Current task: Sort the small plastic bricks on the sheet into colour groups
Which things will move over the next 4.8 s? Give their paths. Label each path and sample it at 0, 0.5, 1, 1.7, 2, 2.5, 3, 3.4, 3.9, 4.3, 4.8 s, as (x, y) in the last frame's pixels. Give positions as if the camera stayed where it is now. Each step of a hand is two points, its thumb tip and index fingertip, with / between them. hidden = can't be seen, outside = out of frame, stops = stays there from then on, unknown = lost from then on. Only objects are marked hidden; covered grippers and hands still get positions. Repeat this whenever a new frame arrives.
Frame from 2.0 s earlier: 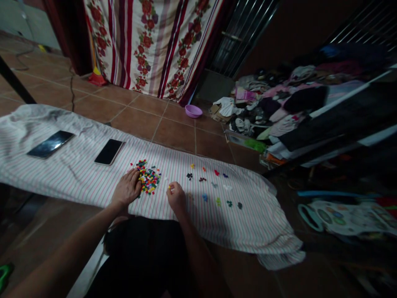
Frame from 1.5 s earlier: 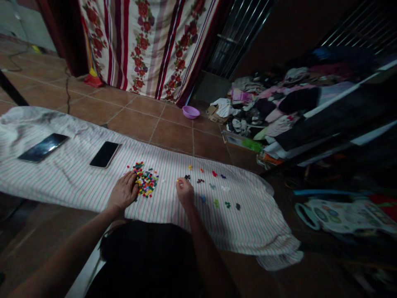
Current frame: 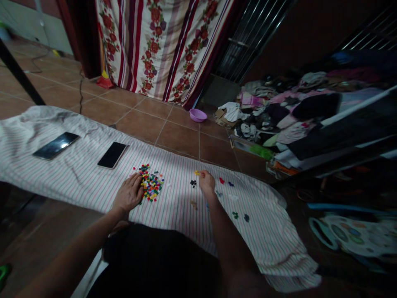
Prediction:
small white brick: (169, 184) (169, 184) (168, 188) (170, 195) (182, 195) (198, 194) (206, 193) (220, 195) (237, 198) (235, 196) (233, 195)
right hand: (202, 175)/(200, 173) (173, 183)/(170, 181) (170, 190)/(166, 189) (172, 195)/(170, 195) (184, 197)/(180, 193) (200, 197)/(197, 193) (208, 197)/(206, 193) (223, 201)/(220, 197) (241, 202)/(238, 197) (240, 197)/(236, 194) (238, 198)/(233, 194)

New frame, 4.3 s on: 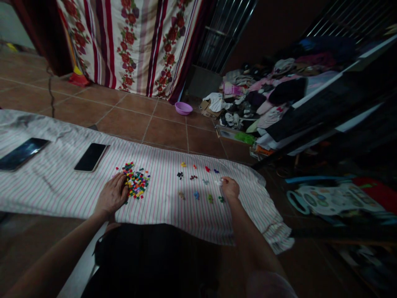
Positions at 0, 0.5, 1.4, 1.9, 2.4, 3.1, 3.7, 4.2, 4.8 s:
left hand: (127, 187)/(128, 176) (127, 187)/(128, 176) (125, 186)/(126, 177) (123, 185)/(126, 177) (117, 181)/(121, 179) (124, 202)/(119, 187) (130, 183)/(133, 176) (118, 198)/(111, 186) (126, 180)/(130, 173)
right hand: (225, 182)/(221, 179) (223, 183)/(219, 180) (171, 189)/(169, 184) (148, 196)/(149, 194) (153, 193)/(150, 195) stops

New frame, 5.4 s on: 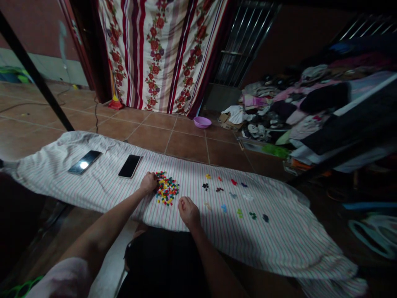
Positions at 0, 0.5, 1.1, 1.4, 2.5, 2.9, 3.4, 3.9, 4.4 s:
left hand: (155, 177)/(155, 178) (162, 172)/(161, 171) (164, 179)/(166, 179) (159, 183)/(163, 181) (169, 181)/(173, 180) (163, 207)/(167, 199) (169, 202)/(172, 191) (171, 208)/(174, 198) (169, 201)/(175, 194)

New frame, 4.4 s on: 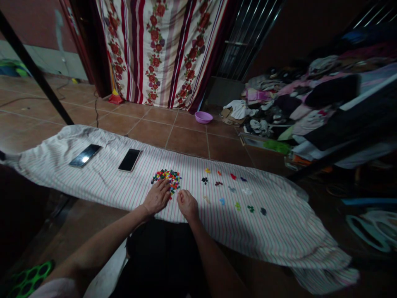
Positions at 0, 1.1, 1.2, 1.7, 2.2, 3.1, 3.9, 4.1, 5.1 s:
small red brick: hidden hidden hidden hidden (180, 198) (178, 196) (178, 189) hidden hidden
left hand: (168, 193)/(174, 187) (171, 205)/(174, 202) (171, 200)/(175, 196) (174, 204)/(179, 199) (151, 187)/(154, 181) (151, 187)/(152, 185) stops

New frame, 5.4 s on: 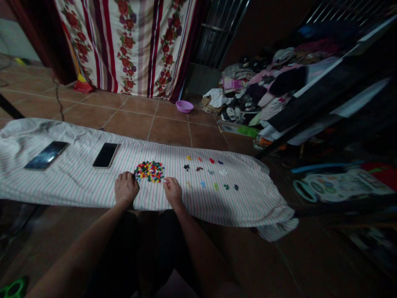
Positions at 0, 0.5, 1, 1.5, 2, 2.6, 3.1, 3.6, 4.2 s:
small white brick: (164, 180) (180, 176) (222, 175) (226, 173) (224, 171) hidden hidden hidden hidden
right hand: (166, 183)/(163, 181) (183, 180)/(179, 176) (223, 176)/(224, 173) (229, 173)/(226, 171) (228, 172)/(225, 170) (158, 177)/(154, 173) (116, 190)/(116, 180) (124, 196)/(121, 185) (156, 174)/(156, 172)

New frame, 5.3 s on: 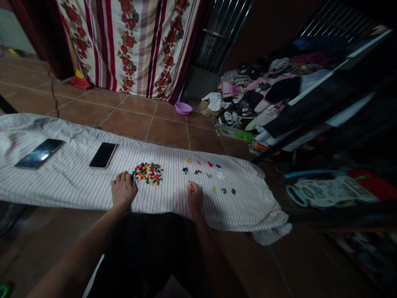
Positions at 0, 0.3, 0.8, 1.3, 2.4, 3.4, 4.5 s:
right hand: (190, 186)/(187, 183) (190, 188)/(186, 183) (189, 189)/(187, 184) (186, 189)/(184, 186) (156, 177)/(153, 175) stops

